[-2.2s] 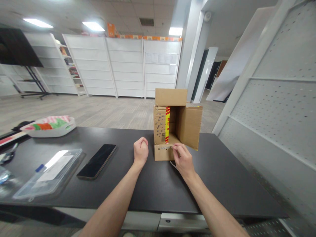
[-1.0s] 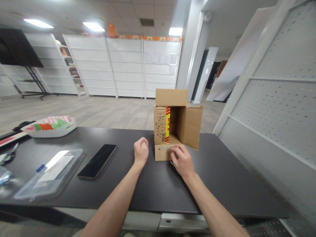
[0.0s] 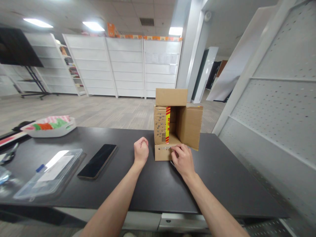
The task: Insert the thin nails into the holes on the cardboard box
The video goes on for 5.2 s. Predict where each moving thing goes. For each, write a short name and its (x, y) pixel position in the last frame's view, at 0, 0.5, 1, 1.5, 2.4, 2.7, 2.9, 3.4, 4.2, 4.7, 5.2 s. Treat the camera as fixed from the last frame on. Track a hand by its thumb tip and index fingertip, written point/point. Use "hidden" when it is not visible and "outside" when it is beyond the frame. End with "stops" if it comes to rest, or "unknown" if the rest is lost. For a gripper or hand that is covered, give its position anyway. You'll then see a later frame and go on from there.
right hand: (174, 151)/(171, 149) (175, 151)/(171, 149) (175, 158)/(171, 155) (175, 163)/(170, 160) (169, 162)/(169, 164) (168, 162)/(168, 165) (168, 163)/(168, 165) (171, 166)/(170, 167) (176, 153)/(175, 154) (179, 151)/(177, 150) (180, 150)/(177, 147)

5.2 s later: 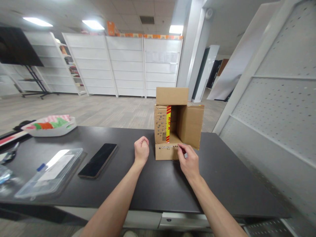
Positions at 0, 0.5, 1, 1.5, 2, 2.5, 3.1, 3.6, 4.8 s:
right hand: (180, 149)/(177, 146) (179, 148)/(175, 145) (177, 148)/(173, 142) (175, 148)/(172, 143) (176, 148)/(173, 144) (177, 150)/(174, 148) (176, 150)/(173, 149) (177, 150)/(174, 150) (177, 152)/(175, 152)

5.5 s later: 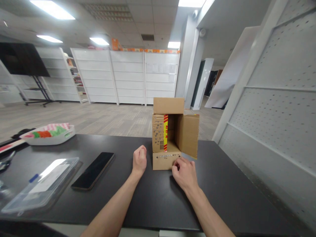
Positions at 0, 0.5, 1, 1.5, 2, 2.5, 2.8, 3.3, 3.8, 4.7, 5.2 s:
thin metal nail: hidden hidden hidden hidden hidden hidden hidden (176, 156) (180, 156) (178, 150) (175, 152)
right hand: (178, 166)/(176, 169) (176, 168)/(175, 170) (174, 170)/(174, 172) (173, 170)/(172, 172) (172, 169)/(172, 171) (176, 165)/(174, 166) (175, 162)/(173, 164) (177, 159)/(175, 160) (180, 161)/(179, 161) (180, 157)/(177, 150) (179, 158)/(176, 152)

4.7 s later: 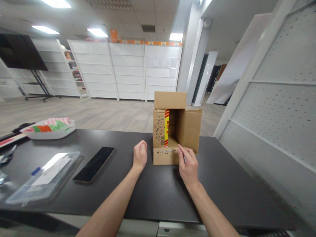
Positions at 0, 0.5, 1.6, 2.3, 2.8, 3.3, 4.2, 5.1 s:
thin metal nail: (179, 145) (176, 148) (178, 149) (177, 150) (176, 150) (175, 150) stops
right hand: (181, 152)/(178, 145) (180, 153)/(177, 147) (181, 152)/(181, 150) (180, 152)/(180, 151) (180, 152)/(179, 151) (179, 152)/(178, 152) (177, 153)/(175, 153) (176, 154)/(173, 153)

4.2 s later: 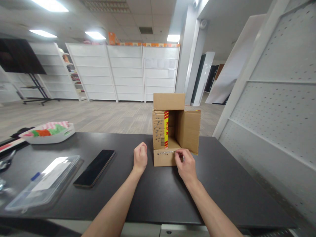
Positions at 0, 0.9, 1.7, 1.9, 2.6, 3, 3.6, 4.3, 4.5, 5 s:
thin metal nail: (174, 152) (174, 152) (173, 152) (173, 152) (167, 153) (161, 154) (159, 150) (159, 152) stops
right hand: (178, 154)/(175, 154) (176, 155)/(173, 154) (177, 156)/(173, 154) (177, 156)/(173, 153) (171, 159)/(167, 154) (165, 161)/(162, 155) (161, 158)/(159, 151) (162, 158)/(160, 152) stops

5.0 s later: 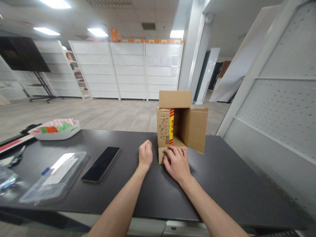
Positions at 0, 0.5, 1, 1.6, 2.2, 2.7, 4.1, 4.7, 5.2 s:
thin metal nail: (164, 151) (164, 151) (164, 151) (164, 151) (165, 151) (165, 151) (165, 150) (167, 151) (167, 159)
right hand: (166, 156)/(165, 153) (166, 157)/(165, 153) (167, 157)/(166, 153) (167, 157)/(166, 153) (167, 156)/(166, 153) (167, 153)/(167, 152) (167, 153)/(167, 153) (171, 154)/(170, 153) (171, 166)/(167, 164)

